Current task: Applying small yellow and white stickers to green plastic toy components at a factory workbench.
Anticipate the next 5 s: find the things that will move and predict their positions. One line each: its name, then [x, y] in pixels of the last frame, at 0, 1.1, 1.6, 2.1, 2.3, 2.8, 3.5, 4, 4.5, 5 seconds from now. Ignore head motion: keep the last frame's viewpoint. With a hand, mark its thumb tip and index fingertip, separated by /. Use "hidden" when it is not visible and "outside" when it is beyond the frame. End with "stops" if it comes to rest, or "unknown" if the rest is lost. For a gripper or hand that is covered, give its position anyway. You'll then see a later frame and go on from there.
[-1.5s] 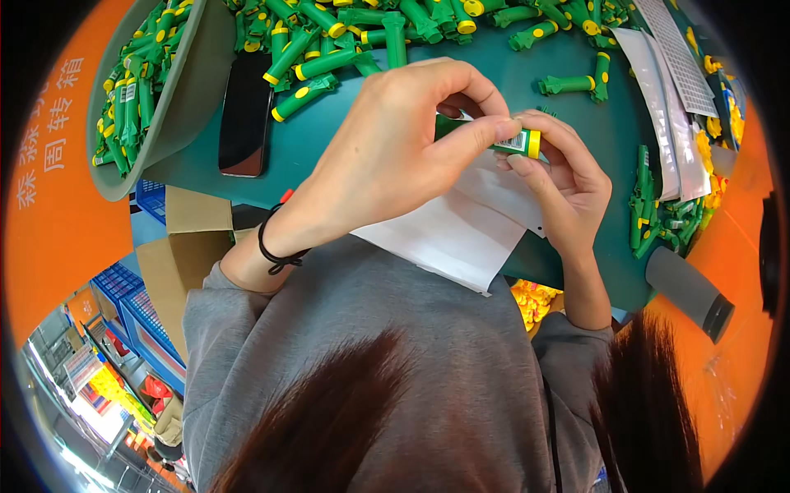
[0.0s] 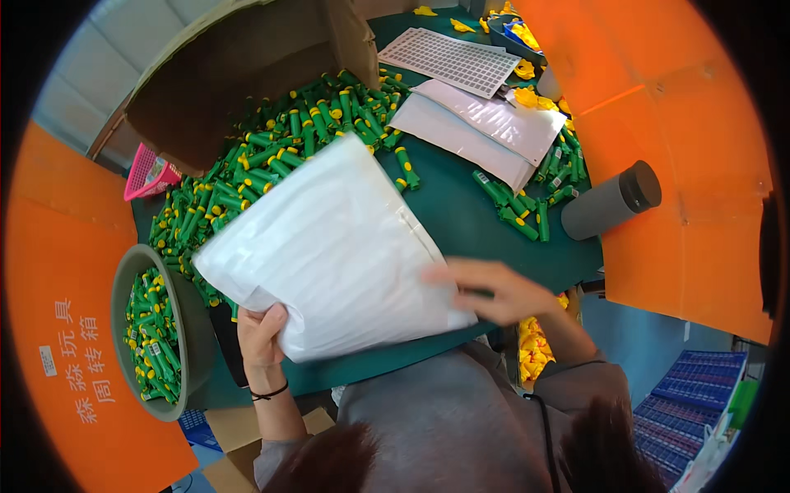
blank white backing sheet: [336, 253] [470, 126] [478, 125] [498, 122] stops
barcode sticker sheet: [449, 60] [449, 60] [449, 60] [455, 60] [468, 59] [483, 53] [440, 167] [371, 332] [345, 322] [346, 315]
left hand: [272, 309]/[268, 268] [431, 129]/[412, 113] [476, 141]/[481, 137] [488, 160]/[478, 194] [463, 244]/[461, 254] [344, 337]/[352, 326] [364, 370]/[362, 326] [304, 353]/[269, 330] [309, 346]/[278, 324] [310, 344]/[282, 321]
right hand: [462, 286]/[432, 263] [500, 92]/[486, 85] [499, 110]/[485, 103] [499, 60]/[520, 71] [502, 77]/[528, 81] [520, 50]/[525, 52] [508, 227]/[506, 199] [460, 348]/[450, 329] [570, 430]/[557, 430] [547, 389]/[543, 383]

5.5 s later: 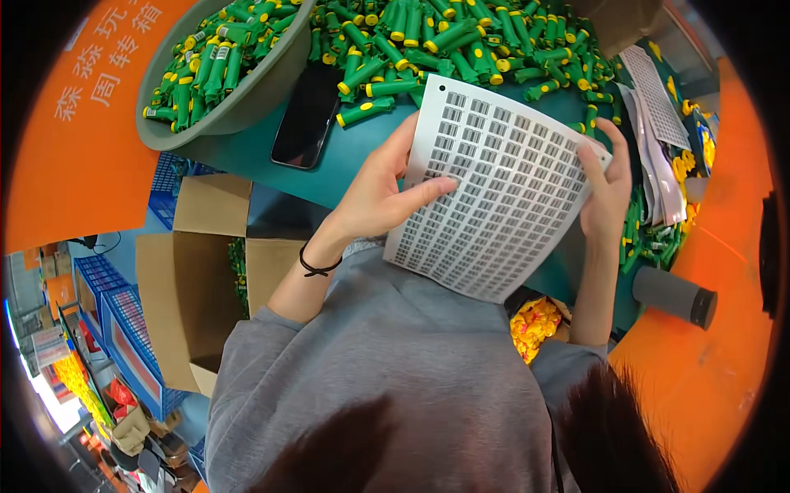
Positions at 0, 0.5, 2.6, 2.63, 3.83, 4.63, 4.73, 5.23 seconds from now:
barcode sticker sheet: [491, 191] [513, 209] [489, 213] [489, 212] [477, 209] [478, 210] [475, 210] [462, 209]
left hand: [453, 187]/[449, 114] [487, 181]/[502, 95] [434, 166]/[439, 151] [435, 166]/[439, 152] [465, 185]/[470, 169] [453, 173]/[459, 154] [449, 171]/[455, 153] [440, 170]/[445, 159]
right hand: [578, 147]/[584, 121] [529, 195]/[585, 91] [565, 211]/[564, 201] [565, 211]/[562, 203] [491, 198]/[495, 180] [497, 183]/[494, 179] [491, 177]/[489, 167] [471, 189]/[463, 161]

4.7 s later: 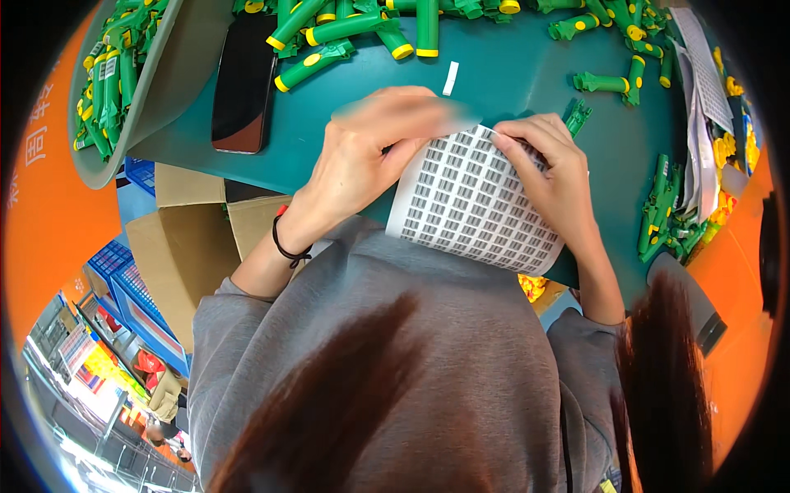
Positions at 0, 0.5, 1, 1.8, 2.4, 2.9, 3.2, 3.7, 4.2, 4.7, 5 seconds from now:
left hand: [440, 137]/[450, 113] [429, 132]/[435, 120] [426, 128]/[431, 116] [427, 128]/[429, 117] [420, 125]/[428, 117] [421, 126]/[427, 117] [416, 125]/[424, 117] [410, 128]/[418, 119] [408, 122]/[417, 114] stops
right hand: [499, 142]/[497, 126] [472, 150]/[461, 119] [480, 152]/[479, 126] [504, 162]/[505, 138] [512, 169]/[519, 141] [531, 176]/[544, 153] [536, 178]/[549, 158] [531, 176]/[548, 152] [535, 178]/[549, 154] [536, 177]/[547, 153] [536, 171]/[550, 135]

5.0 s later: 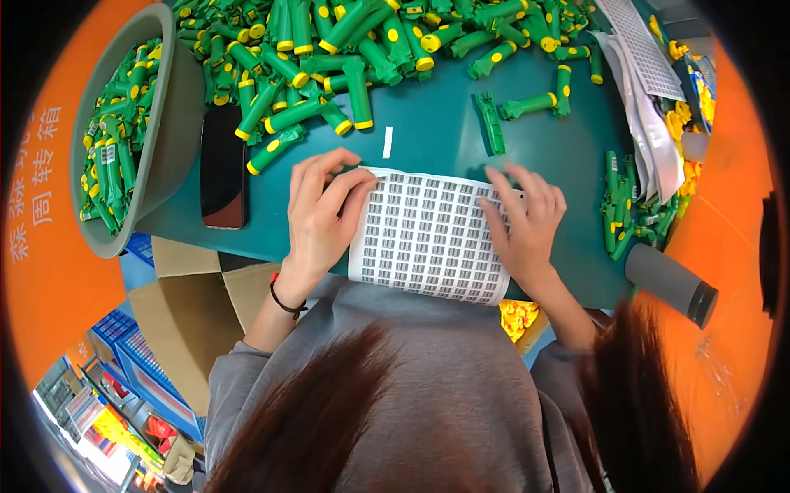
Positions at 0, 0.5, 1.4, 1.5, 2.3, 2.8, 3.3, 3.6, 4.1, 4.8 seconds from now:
barcode sticker sheet: [430, 234] [432, 231] [423, 256] [423, 256] [423, 256] [415, 241] [423, 243] [430, 236] [431, 236] [436, 245]
green toy tube with yellow cap: [528, 106] [531, 93] [425, 190] [429, 191] [423, 195] hidden hidden hidden hidden hidden
green toy tube with yellow cap: hidden hidden hidden hidden hidden hidden hidden hidden [444, 27] [454, 166]
left hand: [363, 185]/[364, 174] [373, 174]/[367, 168] [427, 193]/[418, 187] [431, 195]/[423, 187] [439, 206]/[415, 176] [94, 126]/[85, 114] [387, 193]/[390, 179] [379, 184]/[373, 176] [374, 179]/[372, 170] [431, 171]/[431, 150]
right hand: [486, 203]/[489, 168] [542, 111]/[545, 90] [441, 206]/[441, 169] [443, 206]/[444, 169] [439, 209]/[435, 173] [446, 200]/[452, 171] [440, 197]/[450, 173] [437, 103]/[451, 87] [447, 38]/[456, 23] [476, 182]/[477, 142]

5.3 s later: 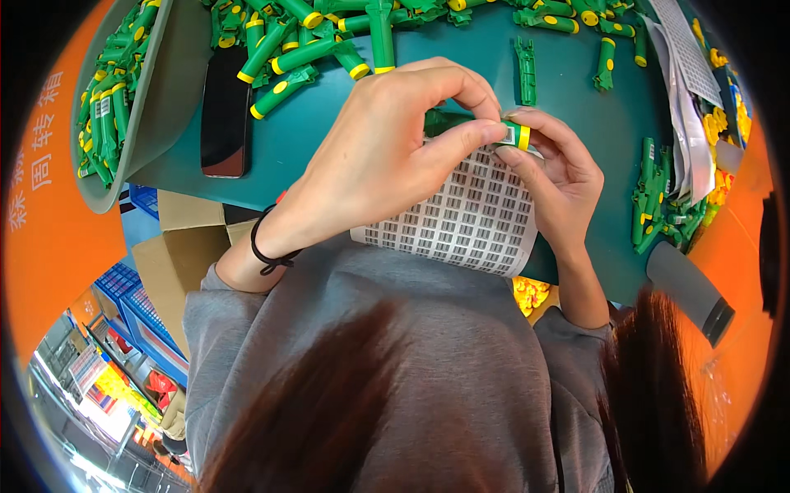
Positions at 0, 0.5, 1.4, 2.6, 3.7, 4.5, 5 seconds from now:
barcode sticker sheet: [457, 212] [457, 212] [457, 212] [442, 205] [450, 201] [460, 222] [460, 222]
green toy tube with yellow cap: [605, 64] [605, 64] [605, 64] [605, 64] [578, 80] [488, 148] [484, 149]
left hand: [479, 131]/[476, 116] [483, 135]/[475, 120] [499, 135]/[486, 150] [421, 146]/[423, 125] [404, 129]/[400, 119] [489, 150]/[479, 136] [489, 150]/[476, 137]
right hand: [500, 157]/[513, 111] [501, 157]/[510, 112] [490, 160]/[498, 115] [453, 172]/[463, 132] [588, 82]/[578, 52] [497, 177]/[511, 125] [494, 179]/[509, 130]

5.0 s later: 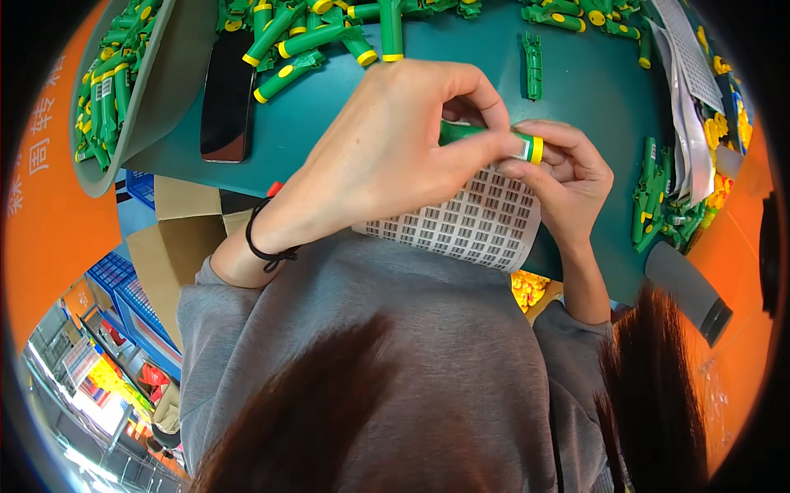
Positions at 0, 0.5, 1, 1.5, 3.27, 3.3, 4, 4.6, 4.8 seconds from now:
barcode sticker sheet: [467, 212] [441, 195] [447, 200] [453, 194] [464, 211] [464, 211] [444, 190] [454, 197] [453, 192]
green toy tube with yellow cap: [491, 142] [101, 63] hidden hidden hidden hidden hidden hidden hidden
left hand: [498, 142]/[485, 128] [106, 59]/[126, 68] [434, 148]/[450, 128] [439, 141]/[445, 130] [496, 130]/[484, 116] [496, 129]/[483, 116] [121, 18]/[120, 10] [439, 151]/[453, 135] [441, 141]/[446, 128]
right hand: [500, 172]/[517, 124] [499, 174]/[511, 127] [488, 158]/[500, 129] [489, 158]/[500, 127] [513, 159]/[530, 117] [513, 159]/[529, 118] [525, 175]/[543, 145] [518, 151]/[525, 140] [546, 114]/[551, 97]

